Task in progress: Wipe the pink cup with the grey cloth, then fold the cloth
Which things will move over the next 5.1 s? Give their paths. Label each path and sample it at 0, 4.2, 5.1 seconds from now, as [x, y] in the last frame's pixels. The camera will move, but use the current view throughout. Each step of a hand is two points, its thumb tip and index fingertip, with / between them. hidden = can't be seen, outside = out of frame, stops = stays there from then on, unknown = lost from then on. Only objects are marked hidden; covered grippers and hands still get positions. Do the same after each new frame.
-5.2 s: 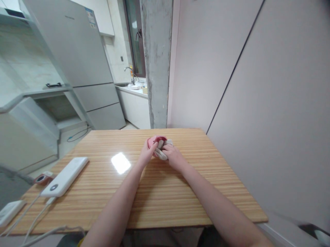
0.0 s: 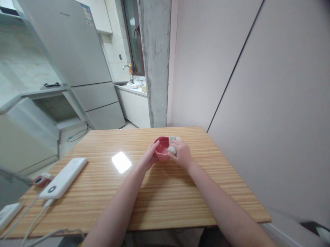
pink cup: [162, 149] [156, 144] [159, 147]
grey cloth: [173, 145] [163, 159] [165, 160]
left hand: [160, 141]/[162, 141] [151, 140]/[152, 139] [153, 140]/[154, 139]
right hand: [165, 150]/[168, 151] [168, 142]/[164, 144] [168, 141]/[165, 142]

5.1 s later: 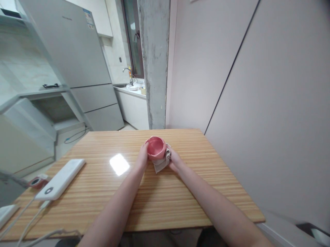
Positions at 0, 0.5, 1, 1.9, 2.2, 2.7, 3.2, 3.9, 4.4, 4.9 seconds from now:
pink cup: [156, 148] [156, 148] [158, 146] [161, 143] [196, 136] [198, 138] stops
grey cloth: [162, 162] [164, 161] [164, 160] [160, 170] [158, 168] [159, 167] [153, 154] [156, 152] [163, 155] [204, 166]
left hand: [151, 142]/[151, 141] [151, 142]/[152, 142] [152, 140]/[152, 141] [153, 140]/[157, 139] [169, 164]/[164, 163] [164, 156]/[163, 160] [130, 140]/[133, 143] [136, 149]/[133, 139] [165, 154]/[166, 146] [162, 155]/[163, 157]
right hand: [166, 143]/[163, 144] [165, 143]/[163, 143] [166, 143]/[164, 143] [159, 154]/[162, 147] [189, 141]/[193, 140] [186, 140]/[193, 133] [173, 147]/[173, 144] [172, 151]/[171, 143] [168, 151]/[166, 150] [202, 153]/[203, 144]

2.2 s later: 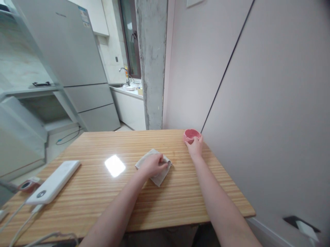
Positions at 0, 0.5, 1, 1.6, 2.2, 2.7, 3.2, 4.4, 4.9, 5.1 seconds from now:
pink cup: [192, 137] [194, 138] [195, 139] [195, 139] [195, 139] [195, 139] [195, 139] [125, 138] [100, 144] [102, 145]
grey cloth: [156, 168] [156, 168] [150, 155] [153, 153] [160, 155] [200, 165] [204, 165] [204, 165] [187, 170] [174, 175]
left hand: [166, 164]/[161, 163] [161, 157]/[161, 160] [127, 141]/[130, 144] [133, 150]/[130, 139] [162, 155]/[163, 146] [159, 155]/[160, 157] unknown
right hand: [186, 142]/[190, 140] [183, 141]/[189, 134] [170, 148]/[170, 145] [169, 152]/[168, 144] [165, 152]/[163, 150] [198, 153]/[198, 145] [148, 159]/[147, 154] [177, 148]/[179, 140] [177, 158]/[176, 158] [160, 161]/[163, 160]

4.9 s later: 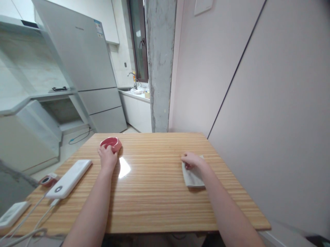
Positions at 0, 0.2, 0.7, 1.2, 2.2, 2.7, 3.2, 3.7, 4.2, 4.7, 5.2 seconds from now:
pink cup: [110, 145] [112, 145] [111, 146] [111, 146] [111, 146] [120, 142] [167, 152] [168, 153] [169, 152] [169, 152] [164, 148]
grey cloth: [194, 174] [181, 179] [124, 170] [99, 172] [98, 174] [98, 174] [98, 174] [98, 174] [109, 173] [163, 167] [170, 150]
left hand: [117, 150]/[114, 147] [123, 147]/[112, 139] [115, 164]/[115, 151] [116, 175]/[116, 174] [158, 150]/[160, 150] [125, 146]/[125, 143] [166, 161]/[169, 161] [164, 161]/[165, 156] [107, 170]/[97, 161] [159, 156]/[161, 142] unknown
right hand: [183, 161]/[183, 161] [167, 163]/[170, 162] [163, 152]/[164, 155] [162, 155]/[164, 158] [166, 150]/[167, 146] [170, 148]/[169, 147] [172, 147]/[172, 143] [171, 149]/[170, 145] [176, 145]/[171, 146] [162, 164]/[160, 151] [168, 160]/[164, 157]

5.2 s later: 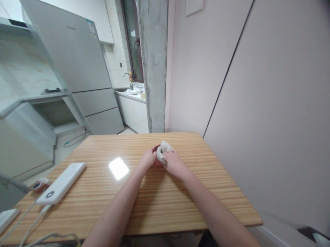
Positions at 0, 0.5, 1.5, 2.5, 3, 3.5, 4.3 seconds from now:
grey cloth: [163, 151] [162, 154] [162, 156] [158, 156] [159, 157] [158, 160] [161, 155]

